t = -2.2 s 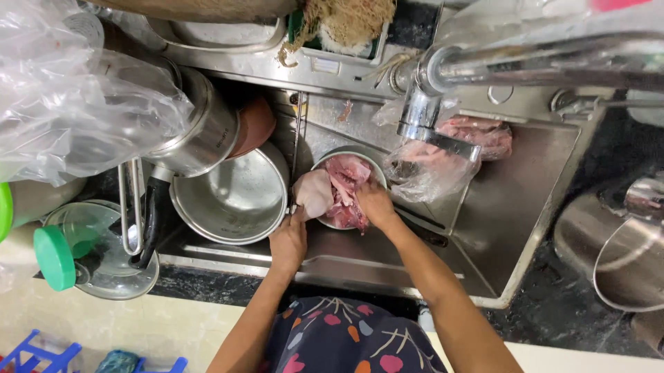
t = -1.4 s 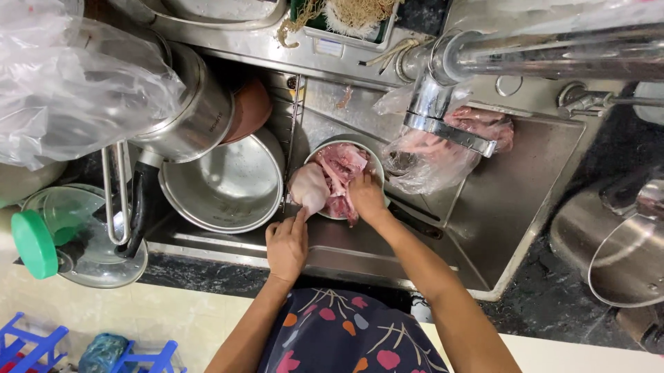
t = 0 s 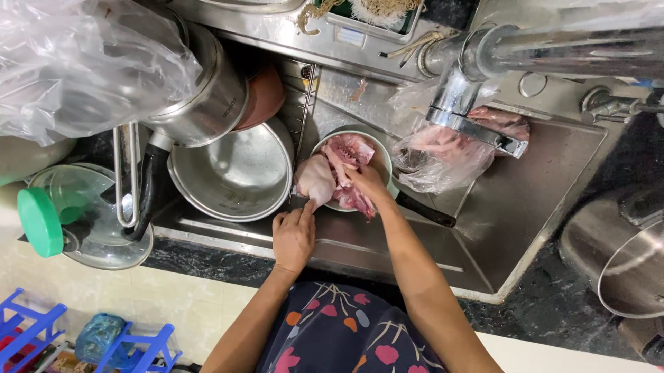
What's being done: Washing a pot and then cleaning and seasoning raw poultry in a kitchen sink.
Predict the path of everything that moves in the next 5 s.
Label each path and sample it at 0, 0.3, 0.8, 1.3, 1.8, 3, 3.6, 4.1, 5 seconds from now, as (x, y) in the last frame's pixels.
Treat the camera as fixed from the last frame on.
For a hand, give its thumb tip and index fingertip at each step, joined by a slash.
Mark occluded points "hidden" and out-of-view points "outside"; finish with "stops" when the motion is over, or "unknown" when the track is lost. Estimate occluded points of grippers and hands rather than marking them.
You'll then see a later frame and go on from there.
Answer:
left hand: (313, 217)/(311, 200) (313, 216)/(312, 200) (326, 222)/(322, 209) (320, 219)/(320, 214) (319, 219)/(322, 213) (319, 220)/(321, 213) (320, 218)/(322, 210) (324, 218)/(323, 195) (330, 196)/(330, 194)
right hand: (347, 169)/(349, 169) (351, 171)/(353, 164) (352, 174)/(349, 173) (346, 176)/(340, 171) (363, 180)/(365, 175) (362, 195)/(366, 188) (359, 190)/(355, 185) (354, 200)/(352, 196) (366, 181)/(363, 158)

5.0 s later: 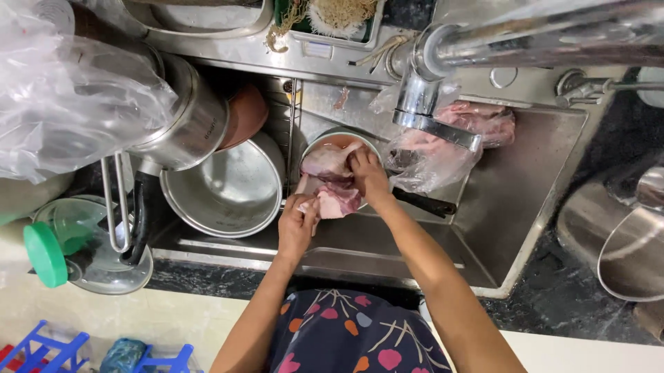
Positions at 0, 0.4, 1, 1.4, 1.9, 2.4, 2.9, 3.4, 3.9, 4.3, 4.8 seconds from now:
raw poultry carcass: (330, 180) (326, 179) (324, 179) (322, 181) (316, 174) (328, 165) (330, 168) (340, 167) (335, 166) (335, 171) (335, 174)
left hand: (317, 203)/(316, 200) (313, 203)/(313, 202) (312, 200)/(310, 200) (306, 197)/(307, 202) (310, 183)/(316, 186) (315, 168)/(321, 165) (321, 157)/(328, 158) (315, 143)/(330, 144) (327, 151)/(335, 148) (323, 153)/(331, 147) (308, 152)/(323, 149)
right hand: (357, 184)/(351, 161) (351, 177)/(347, 165) (352, 176)/(352, 163) (352, 172)/(352, 162) (329, 177)/(338, 157) (330, 184)/(330, 168) (342, 156)/(343, 149) (344, 175)/(365, 141) (342, 176)/(345, 166) (342, 167)/(344, 160) (358, 159)/(343, 145)

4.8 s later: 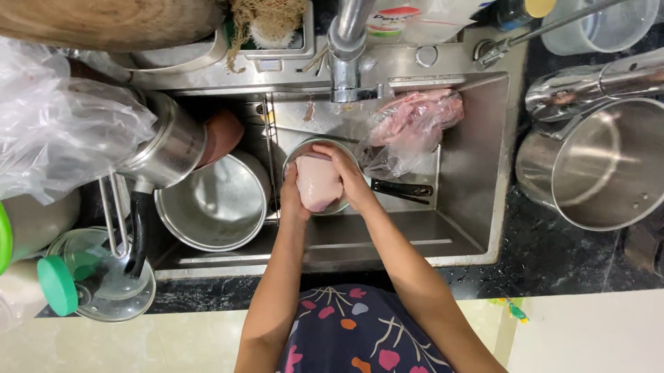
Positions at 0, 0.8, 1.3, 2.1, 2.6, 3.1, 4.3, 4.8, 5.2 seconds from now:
raw poultry carcass: (317, 179) (319, 180) (322, 190) (322, 204) (315, 199) (313, 194) (316, 188) (320, 192) (320, 194)
left hand: (292, 165)/(306, 161) (317, 184)/(338, 188) (308, 186)/(317, 170) (322, 205)/(328, 182) (319, 195)/(323, 177) (312, 190)/(307, 172) (321, 196)/(311, 175) (326, 198)/(324, 179) (339, 214)/(324, 178)
right hand: (331, 158)/(317, 149) (336, 193)/(332, 172) (343, 197)/(342, 190) (338, 197)/(337, 192) (332, 213)/(330, 208) (336, 210)/(337, 205) (331, 198)/(337, 199) (336, 192)/(339, 196) (339, 198)/(339, 199)

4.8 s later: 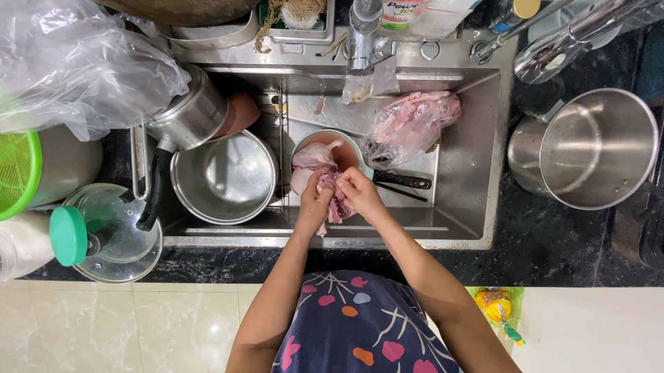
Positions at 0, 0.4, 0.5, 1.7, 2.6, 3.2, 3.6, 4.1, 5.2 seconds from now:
small pink meat scrap: hidden hidden hidden hidden hidden hidden hidden (370, 205) (367, 119)
left hand: (330, 185)/(329, 169) (342, 199)/(329, 166) (342, 199)/(329, 166) (334, 205)/(333, 176) (335, 203)/(335, 176) (336, 193)/(331, 167) (333, 188)/(334, 166) (311, 183)/(310, 161) (297, 172)/(306, 163)
right hand: (339, 181)/(342, 185) (343, 184)/(342, 186) (342, 188)/(341, 187) (346, 193)/(351, 194) (343, 206)/(350, 203) (336, 195)/(342, 209) (344, 204)/(352, 212) (377, 205)/(373, 207) (369, 121)/(369, 104)

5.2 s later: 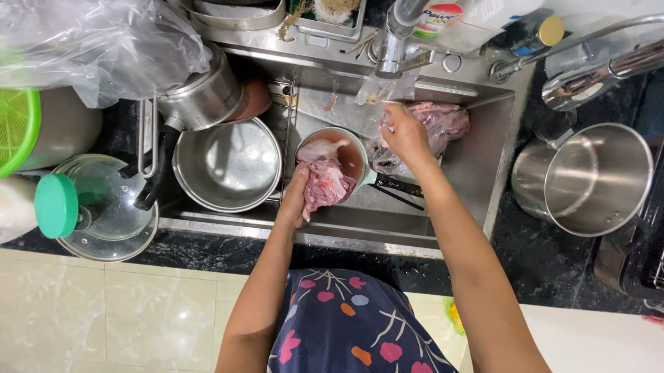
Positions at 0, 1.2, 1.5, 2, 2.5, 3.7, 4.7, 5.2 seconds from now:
small pink meat scrap: (386, 124) (364, 117) stops
left hand: (305, 169)/(313, 160) (309, 170)/(317, 164) (308, 166)/(320, 160) (316, 169)/(325, 162) (324, 174)/(329, 165) (324, 177)/(322, 167) (324, 172)/(314, 157) (327, 172)/(314, 156)
right hand: (384, 126)/(387, 109) (375, 122)/(378, 111) (338, 165)/(338, 151) (340, 169)/(341, 165) (330, 180)/(328, 164) (338, 188)/(338, 184) (348, 188)/(341, 184) (335, 186)/(341, 184)

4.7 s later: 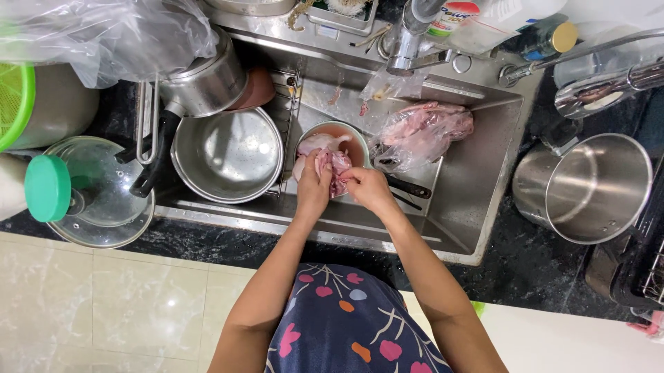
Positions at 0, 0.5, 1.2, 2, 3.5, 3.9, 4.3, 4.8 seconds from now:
left hand: (327, 165)/(317, 149) (330, 166)/(317, 149) (328, 168)/(317, 151) (335, 169)/(325, 147) (331, 178)/(341, 169) (343, 189)/(340, 185) (350, 186)/(348, 183) (339, 179)/(341, 179)
right hand: (350, 182)/(343, 178) (338, 180)/(343, 178) (341, 183)/(337, 179) (332, 177)/(333, 190) (348, 173)/(346, 180) (348, 183)/(353, 185) (354, 179)/(358, 181) (366, 177)/(375, 160)

